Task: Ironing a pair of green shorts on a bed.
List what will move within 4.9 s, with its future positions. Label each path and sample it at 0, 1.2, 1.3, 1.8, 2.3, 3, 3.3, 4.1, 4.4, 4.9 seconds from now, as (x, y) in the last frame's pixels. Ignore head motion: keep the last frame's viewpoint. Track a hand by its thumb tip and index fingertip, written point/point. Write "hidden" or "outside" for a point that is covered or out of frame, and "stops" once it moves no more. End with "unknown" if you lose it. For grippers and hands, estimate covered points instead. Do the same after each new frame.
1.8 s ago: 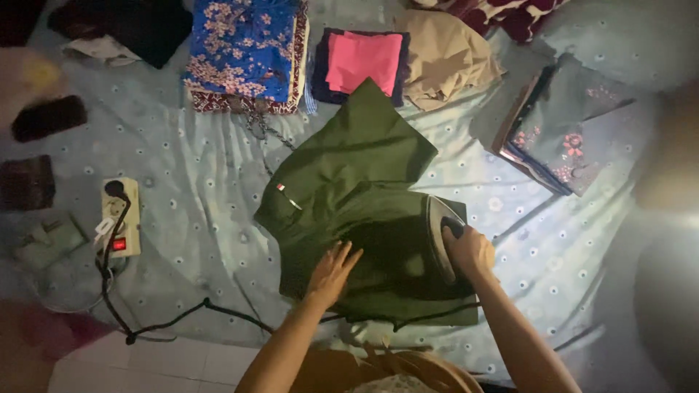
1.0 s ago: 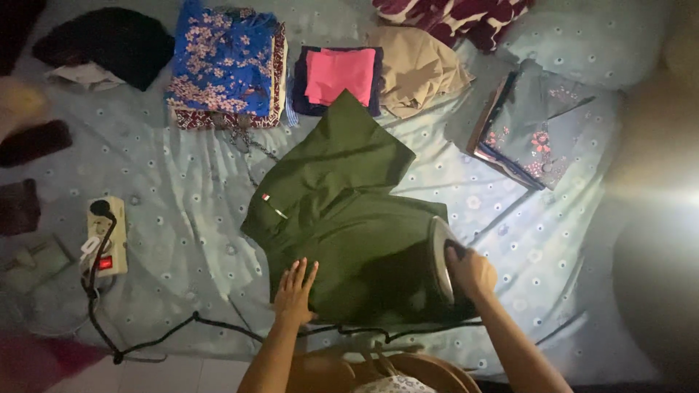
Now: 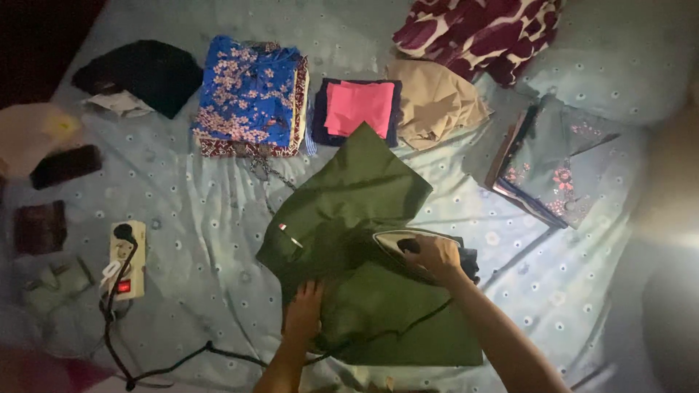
black and silver clothes iron: (424, 255) (471, 242) (474, 241) (389, 294) (417, 266) (419, 316) (457, 280) (422, 336) (417, 312) (395, 283)
left hand: (316, 323)/(319, 284) (315, 327)/(310, 278) (312, 320)/(311, 276) (318, 326)/(309, 279) (320, 330)/(308, 275) (322, 343)/(315, 284) (291, 320)/(313, 296) (312, 349)/(313, 305) (300, 355)/(297, 320) (288, 379)/(282, 329)
right hand: (404, 254)/(419, 244) (446, 240)/(461, 232) (443, 230)/(458, 224) (375, 303)/(376, 282) (397, 271)/(412, 259) (403, 323)/(408, 306) (438, 272)/(458, 275) (406, 342)/(415, 328) (398, 301)/(416, 300) (379, 286)/(402, 280)

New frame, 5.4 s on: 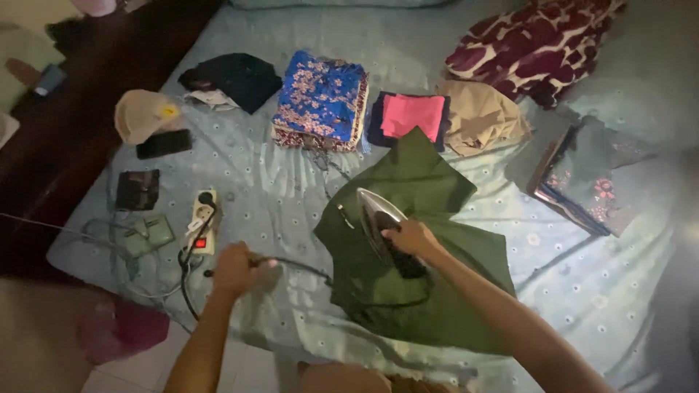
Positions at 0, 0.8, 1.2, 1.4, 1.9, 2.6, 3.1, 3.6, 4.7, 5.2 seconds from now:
black and silver clothes iron: (388, 231) (268, 211) (260, 222) (249, 229) stops
green shorts: (408, 246) (408, 246) (408, 246) (408, 246) (387, 245) (396, 275) (391, 296) (405, 277) (464, 285) (427, 304)
black power cord: (253, 260) (182, 260) (171, 260) stops
left hand: (276, 264)/(255, 267) (213, 248)/(205, 249) (268, 265)/(273, 264) (283, 264)/(284, 267) (334, 270)/(319, 266) (332, 294)/(340, 287) (323, 276)/(326, 252) (322, 234)/(320, 225) (340, 262)/(354, 217) (329, 281)/(327, 255)
right hand: (382, 234)/(404, 235) (270, 227)/(281, 216) (270, 239)/(281, 221) (305, 231)/(313, 219) (432, 239)/(429, 217) (441, 274)/(449, 273) (448, 256)/(457, 233) (491, 209)/(493, 205) (607, 224)/(614, 217) (546, 249)/(541, 239)

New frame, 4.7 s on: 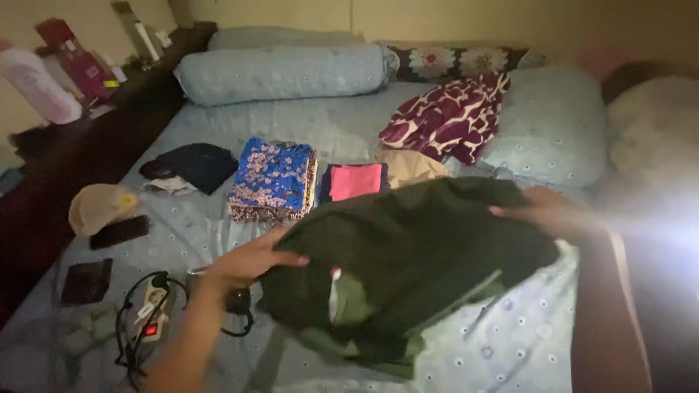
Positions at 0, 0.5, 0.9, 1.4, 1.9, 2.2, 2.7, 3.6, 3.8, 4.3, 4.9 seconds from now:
black and silver clothes iron: (218, 290) (218, 290) (218, 290) (218, 290) (218, 290) (218, 290) (218, 290) (218, 290) (218, 290) (225, 269) (312, 245)
green shorts: (399, 265) (383, 306) (393, 352) (352, 295) (352, 298) stops
left hand: (301, 260)/(312, 229) (297, 300)/(295, 283) (276, 381)/(288, 375) (301, 283)/(288, 254) (321, 331)/(320, 289) (323, 286)/(306, 279) (304, 283)/(299, 271) (264, 269)/(264, 274) (229, 277)/(222, 288) (230, 287)/(231, 295) (222, 281)/(209, 280)
right hand: (494, 213)/(504, 213) (467, 246)/(467, 244) (487, 317)/(491, 309) (427, 250)/(450, 224) (427, 295)/(440, 294) (426, 282)/(447, 268) (410, 265)/(414, 253) (312, 264)/(312, 256) (255, 274)/(258, 267) (232, 282)/(236, 276) (321, 231)/(325, 238)

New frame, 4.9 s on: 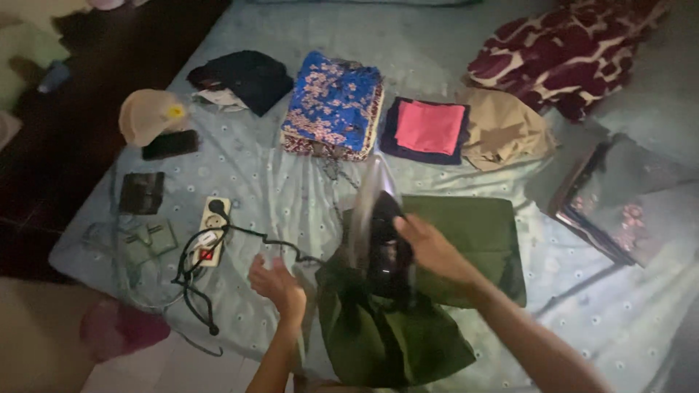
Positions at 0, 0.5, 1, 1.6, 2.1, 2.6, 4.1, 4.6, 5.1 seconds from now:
black and silver clothes iron: (382, 231) (480, 242) (443, 260) (443, 240) (476, 227) (484, 243) (473, 284) (522, 261) (436, 238)
black power cord: (242, 230) (307, 308) (302, 317) stops
left hand: (274, 260)/(259, 255) (313, 304)/(305, 313) (375, 263)/(364, 228) (379, 262)/(368, 217) (368, 254)/(370, 225) (368, 255)/(365, 226) (356, 264)/(381, 238) (366, 270)/(380, 242) (369, 253)/(363, 223)
right hand: (399, 221)/(398, 223) (491, 227)/(490, 228) (427, 257)/(433, 254) (430, 237)/(440, 238) (467, 213)/(471, 216) (473, 229)/(482, 240) (455, 286)/(459, 280) (527, 238)/(531, 255) (423, 236)/(431, 237)

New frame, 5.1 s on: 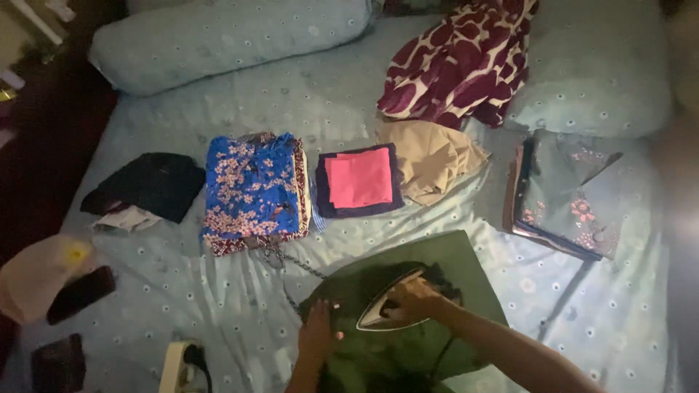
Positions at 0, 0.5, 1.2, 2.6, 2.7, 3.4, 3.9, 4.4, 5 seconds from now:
black and silver clothes iron: (404, 299) (421, 275) (474, 283) (459, 353) (468, 355) (503, 323) (493, 310) (528, 328) (459, 284)
left hand: (340, 331)/(323, 299) (344, 329)/(318, 292) (331, 336)/(326, 305) (376, 390)/(377, 361) outside/(368, 392) (389, 327)/(396, 302) (378, 331)/(389, 301) (417, 329)/(403, 290) (400, 354)/(376, 298)
right hand: (389, 304)/(399, 297) (403, 266)/(416, 271) (452, 264)/(467, 273) (434, 355)/(453, 350) (442, 348)/(463, 344) (482, 319)/(494, 312) (471, 298)/(482, 297) (504, 309)/(521, 311) (438, 294)/(444, 283)

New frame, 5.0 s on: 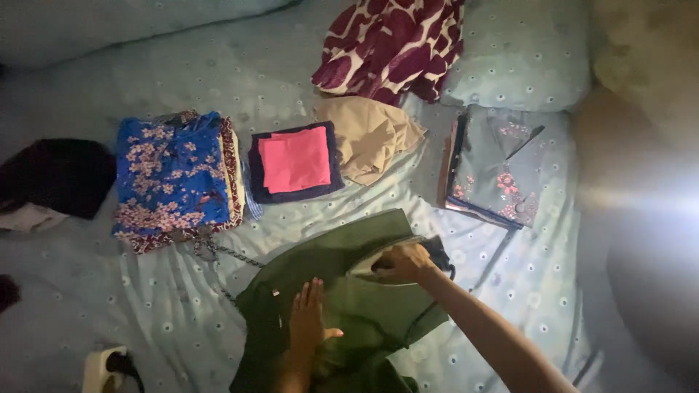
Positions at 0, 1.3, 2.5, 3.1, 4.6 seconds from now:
black and silver clothes iron: (400, 262) (362, 268) outside (65, 321) (89, 323)
cream power strip with red switch: (104, 373) (104, 373) (103, 384) outside outside
black power cord: (413, 327) (413, 327) (413, 327) (413, 327) outside
left hand: (345, 337)/(318, 283) (242, 368)/(214, 336) outside (118, 353)/(95, 354) outside
right hand: (379, 275)/(386, 262) (356, 258)/(375, 245) outside/(12, 325) (113, 323)/(134, 301) (254, 362)/(252, 341)

